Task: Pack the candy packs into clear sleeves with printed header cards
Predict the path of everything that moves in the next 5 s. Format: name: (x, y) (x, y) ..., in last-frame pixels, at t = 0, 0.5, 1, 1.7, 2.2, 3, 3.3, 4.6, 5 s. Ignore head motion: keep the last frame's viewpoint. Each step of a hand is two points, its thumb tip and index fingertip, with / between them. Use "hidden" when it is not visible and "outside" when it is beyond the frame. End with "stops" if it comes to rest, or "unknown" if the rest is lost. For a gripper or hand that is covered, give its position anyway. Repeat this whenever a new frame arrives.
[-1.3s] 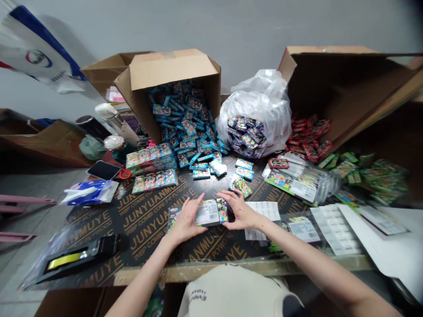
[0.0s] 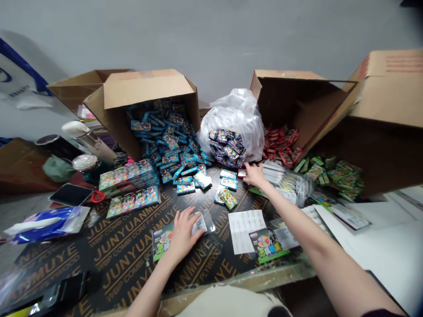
clear sleeve with printed card: (182, 233) (173, 237) (185, 234) (186, 234) (188, 227) (198, 229) (195, 237) (215, 257) (218, 257)
red candy pack: (243, 173) (214, 230) (212, 219) hidden hidden hidden hidden hidden hidden
green candy pack: (229, 199) (229, 199) (229, 199) (228, 198) (224, 203) (217, 215) (212, 225) hidden hidden
left hand: (200, 229)/(202, 216) (211, 219)/(214, 216) (191, 247)/(188, 211) (194, 247)/(189, 211) (195, 241)/(185, 205) (199, 250)/(186, 208) (197, 253)/(182, 209) (205, 223)/(205, 219) (211, 222)/(208, 221)
right hand: (245, 177)/(245, 165) (214, 252)/(207, 218) (214, 232)/(213, 208) (232, 208)/(222, 187) (229, 210)/(221, 188) (220, 230)/(213, 196) (219, 249)/(208, 205) (224, 218)/(223, 215) (223, 220)/(222, 218)

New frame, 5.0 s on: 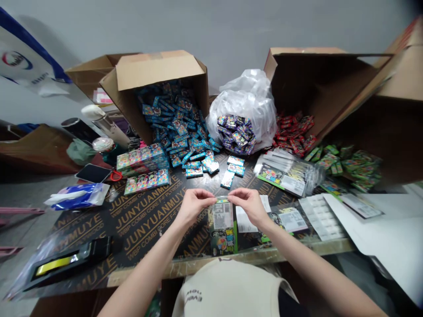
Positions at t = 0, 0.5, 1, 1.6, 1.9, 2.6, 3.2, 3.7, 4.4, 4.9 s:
clear sleeve with printed card: (223, 226) (226, 226) (225, 225) (223, 227) (220, 223) (202, 215) (213, 229) (209, 230) (153, 183) (141, 179)
clear sleeve with printed card: (282, 180) (282, 180) (282, 180) (282, 180) (282, 180) (282, 180) (282, 180) (282, 180) (283, 178) (219, 184)
left hand: (218, 199)/(215, 199) (217, 204)/(222, 204) (221, 202)/(226, 201) (221, 202)/(217, 205) (211, 200)/(215, 196) (218, 224)/(221, 212) (209, 204)/(211, 200) (208, 206)/(204, 206) (162, 192)/(163, 180) (207, 193)/(203, 175)
right hand: (229, 198)/(228, 197) (252, 188)/(248, 184) (254, 198)/(253, 202) (219, 199)/(223, 200) (234, 184)/(232, 178) (249, 198)/(249, 201) (242, 189)/(244, 191) (208, 200)/(214, 201) (276, 184)/(278, 177) (233, 196)/(225, 188)

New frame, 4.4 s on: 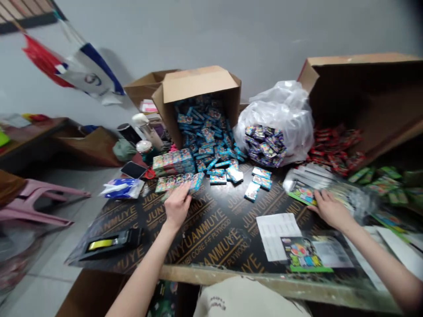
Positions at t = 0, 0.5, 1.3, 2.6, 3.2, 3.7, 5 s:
clear sleeve with printed card: (184, 186) (174, 181) stops
clear sleeve with printed card: (317, 197) (248, 196) (234, 222) (238, 219) (242, 237) (244, 243) (226, 225)
left hand: (190, 195)/(192, 184) (236, 203)/(230, 184) (240, 231)/(244, 205) (235, 214)/(233, 205) (232, 210)/(236, 208) (238, 220)/(236, 216) (201, 205)/(199, 203)
right hand: (308, 202)/(311, 195) (263, 211)/(254, 201) (242, 224)/(243, 213) (244, 214)/(240, 203) (250, 211)/(248, 205) (250, 219)/(247, 217) (248, 199)/(252, 182)

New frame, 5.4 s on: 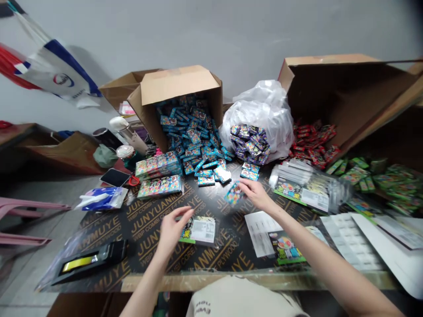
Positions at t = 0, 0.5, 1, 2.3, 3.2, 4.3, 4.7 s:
clear sleeve with printed card: (197, 230) (190, 230) (197, 222) (197, 219) (205, 216) (217, 213) (220, 212)
blue candy pack: (233, 195) (230, 213) (229, 220) hidden hidden hidden hidden
left hand: (193, 215)/(193, 211) (218, 240)/(215, 210) (208, 235)/(207, 203) (225, 202)/(228, 200) (216, 226)/(213, 194) unknown
right hand: (238, 186)/(233, 188) (235, 225)/(232, 198) (234, 234)/(226, 206) (243, 198)/(232, 196) (241, 224)/(235, 198) (289, 141)/(293, 135) (302, 155)/(297, 156)

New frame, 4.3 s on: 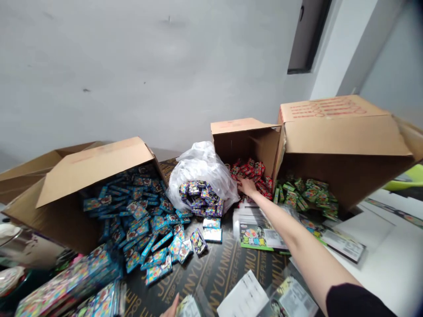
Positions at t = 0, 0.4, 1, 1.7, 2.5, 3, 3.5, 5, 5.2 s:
red candy pack: hidden (247, 199) (196, 316) (207, 302) hidden hidden hidden hidden hidden
red candy pack: hidden (244, 210) (233, 251) stops
green candy pack: hidden hidden hidden hidden hidden hidden (255, 219) (246, 238) (246, 238)
right hand: (237, 186)/(238, 179) (247, 203)/(245, 203) outside outside/(205, 283) (266, 232)/(276, 214) (298, 193)/(314, 186) (254, 223)/(254, 222) outside/(197, 279) outside/(201, 286)

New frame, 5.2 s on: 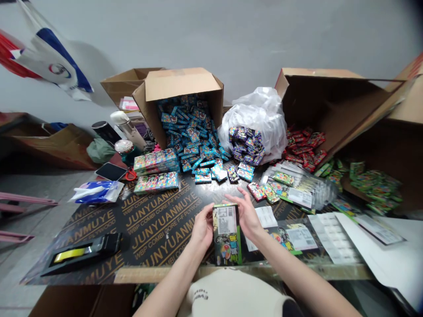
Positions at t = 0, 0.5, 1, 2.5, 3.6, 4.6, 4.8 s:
clear sleeve with printed card: (227, 233) (229, 234) (229, 234) (229, 238) (212, 224) (219, 237) (219, 239)
white sticker sheet: (263, 222) (263, 222) (263, 222) (263, 222) (254, 226) (251, 230) (251, 230)
left hand: (215, 205)/(217, 209) (225, 205)/(223, 204) (226, 212)/(225, 214) (233, 214)/(228, 213) (224, 236)/(227, 221) (216, 215)/(215, 213) (218, 213)/(213, 214)
right hand: (235, 200)/(238, 189) (238, 204)/(236, 203) (250, 200)/(240, 202) (226, 206)/(232, 208) (269, 209)/(265, 211) (216, 206)/(221, 209) (217, 207)/(221, 209)

